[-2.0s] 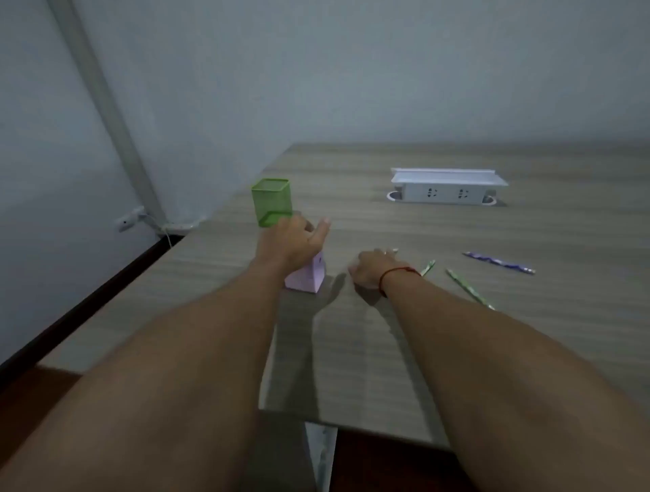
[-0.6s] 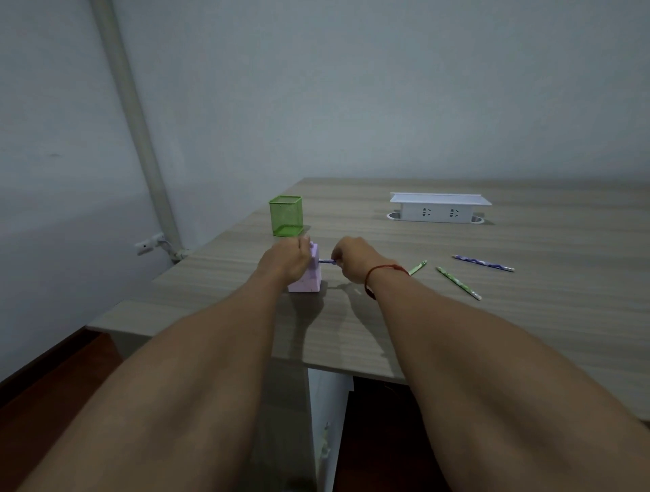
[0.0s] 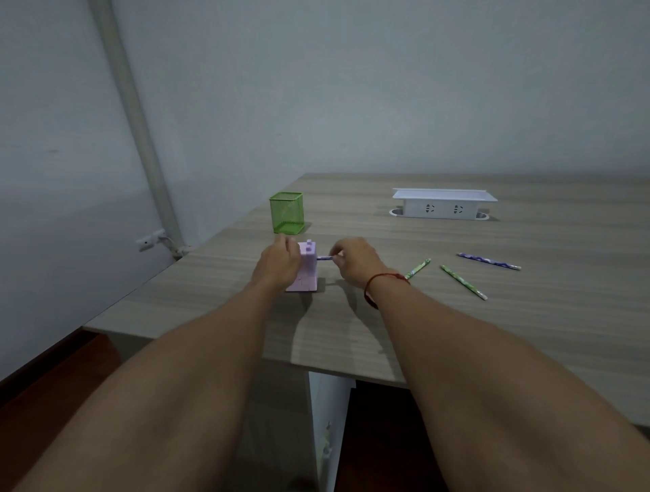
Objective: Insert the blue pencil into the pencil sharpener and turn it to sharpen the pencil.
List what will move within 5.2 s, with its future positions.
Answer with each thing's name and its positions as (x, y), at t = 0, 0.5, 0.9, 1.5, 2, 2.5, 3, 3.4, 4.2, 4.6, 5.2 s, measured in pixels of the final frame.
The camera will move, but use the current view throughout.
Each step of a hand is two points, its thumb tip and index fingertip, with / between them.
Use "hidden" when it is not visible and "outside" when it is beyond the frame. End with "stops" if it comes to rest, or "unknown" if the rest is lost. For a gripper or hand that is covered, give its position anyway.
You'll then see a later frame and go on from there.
pink crank pencil sharpener: (305, 268) (304, 267) (303, 268) (293, 270) (290, 268) stops
blue patterned pencil: (327, 258) (328, 258) (322, 257) (330, 255) (338, 254) (342, 254) (335, 253) (338, 251) (341, 253) (337, 253) (343, 253)
left hand: (290, 237)/(290, 250) (291, 240)/(292, 248) (288, 238)/(288, 248) (266, 278)/(270, 284) (263, 261)/(264, 259) (258, 253)/(262, 253) (273, 278)/(269, 284) (253, 247)/(265, 244) (267, 280)/(265, 287) (261, 261)/(264, 259) (264, 267)/(264, 268)
right hand: (336, 253)/(334, 254) (339, 256)/(337, 257) (328, 255)/(325, 257) (289, 274)/(282, 236) (281, 270)/(281, 247) (278, 271)/(282, 253) (278, 265)/(284, 251) (279, 269)/(282, 246) (278, 267)/(282, 249) (280, 266)/(282, 244) (276, 268)/(283, 251)

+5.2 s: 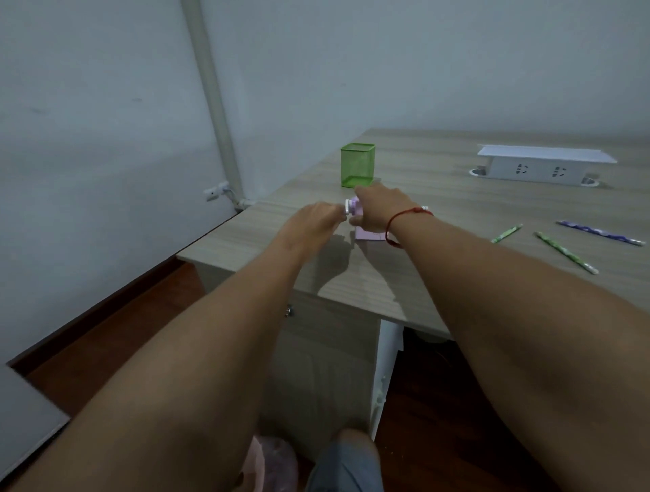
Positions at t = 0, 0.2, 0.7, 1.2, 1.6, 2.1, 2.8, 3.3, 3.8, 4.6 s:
blue patterned pencil: (425, 208) (422, 207) (414, 205) (421, 205) (423, 202) (415, 200) (415, 200) (416, 200) (423, 202) (415, 199)
left hand: (341, 215)/(340, 217) (341, 219)/(335, 227) (338, 217)/(336, 220) (339, 188)/(342, 184) (337, 227)/(338, 226) (335, 197)/(337, 197) (340, 219)/(342, 217) (343, 211)/(338, 209) (342, 179)/(343, 179) (341, 214)/(338, 214)

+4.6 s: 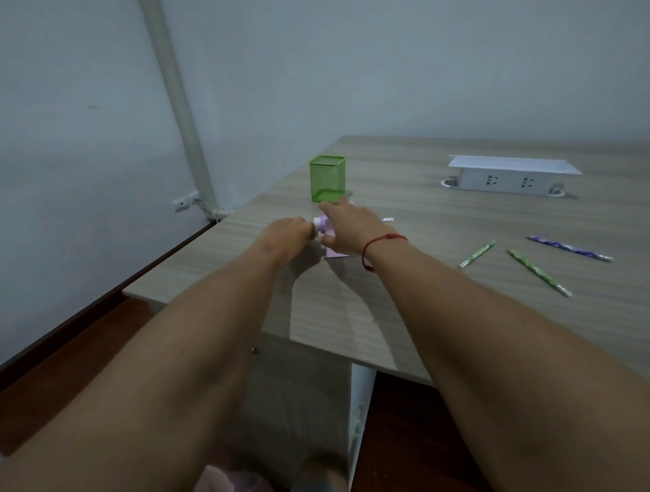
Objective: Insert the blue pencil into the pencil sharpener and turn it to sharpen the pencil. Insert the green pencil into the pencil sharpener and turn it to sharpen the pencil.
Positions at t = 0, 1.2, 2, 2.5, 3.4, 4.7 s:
pink crank pencil sharpener: (331, 235) (334, 235) (331, 234) (334, 234) (340, 230) (372, 237)
blue patterned pencil: (386, 219) hidden (386, 216) (389, 221) hidden (439, 224)
left hand: (310, 235)/(307, 234) (311, 248)/(310, 249) (298, 216)/(305, 214) (305, 229)/(311, 219) (310, 217)/(308, 223) (365, 208)/(371, 210)
right hand: (323, 233)/(324, 211) (321, 236)/(324, 213) (323, 233)/(323, 208) (320, 234)/(326, 213) (373, 218)/(365, 222) (439, 235)/(442, 228)

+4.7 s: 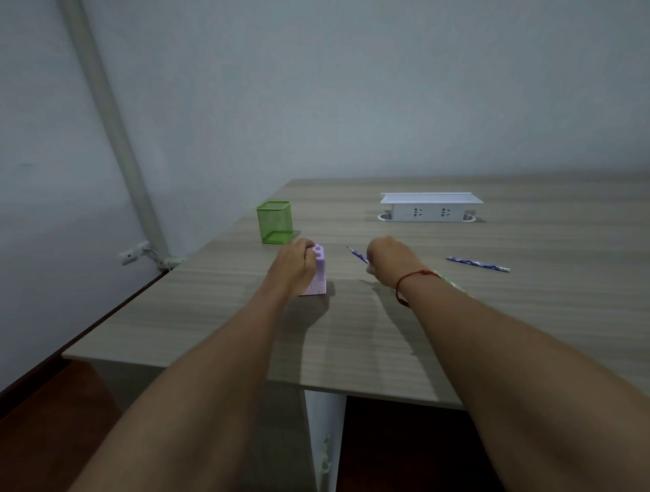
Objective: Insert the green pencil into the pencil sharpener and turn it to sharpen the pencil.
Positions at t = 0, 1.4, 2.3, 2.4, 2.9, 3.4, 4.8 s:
blue patterned pencil: (361, 257) (380, 299) (380, 299) (380, 299) hidden hidden hidden
short green patterned pencil: hidden (350, 264) (336, 264) (335, 264) (344, 262) (354, 260) (354, 261)
left hand: (306, 247)/(312, 248) (313, 245)/(320, 248) (313, 246)/(319, 250) (313, 246)/(318, 247) (283, 281)/(285, 282) (277, 267)/(278, 266) (275, 257)/(282, 255)
right hand: (372, 264)/(374, 258) (371, 261)/(362, 263) (353, 259)/(341, 257) (353, 257)/(342, 256) (305, 281)/(303, 250) (294, 268)/(300, 252) (297, 265)/(301, 250)

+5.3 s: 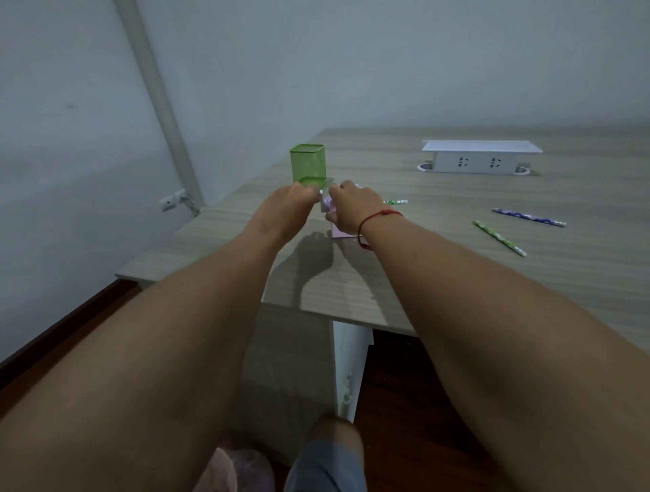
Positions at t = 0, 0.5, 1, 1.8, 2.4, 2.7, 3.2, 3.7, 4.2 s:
left hand: (310, 197)/(319, 192) (318, 225)/(313, 234) (310, 179)/(315, 180) (314, 226)/(313, 233) (306, 201)/(310, 201) (305, 179)/(315, 176) (313, 217)/(316, 216) (316, 215)/(312, 216) (303, 194)/(308, 197)

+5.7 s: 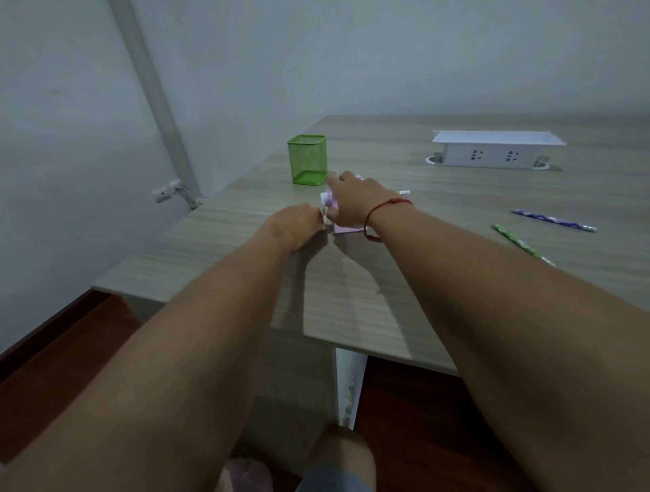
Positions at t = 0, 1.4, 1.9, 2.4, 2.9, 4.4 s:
left hand: (322, 220)/(315, 224) (318, 205)/(312, 209) (317, 208)/(315, 205) (313, 194)/(322, 191) (313, 221)/(312, 224) (320, 221)/(313, 220)
right hand: (329, 206)/(330, 187) (329, 207)/(333, 180) (331, 204)/(333, 181) (329, 210)/(333, 179) (330, 209)/(332, 183) (352, 174)/(356, 172)

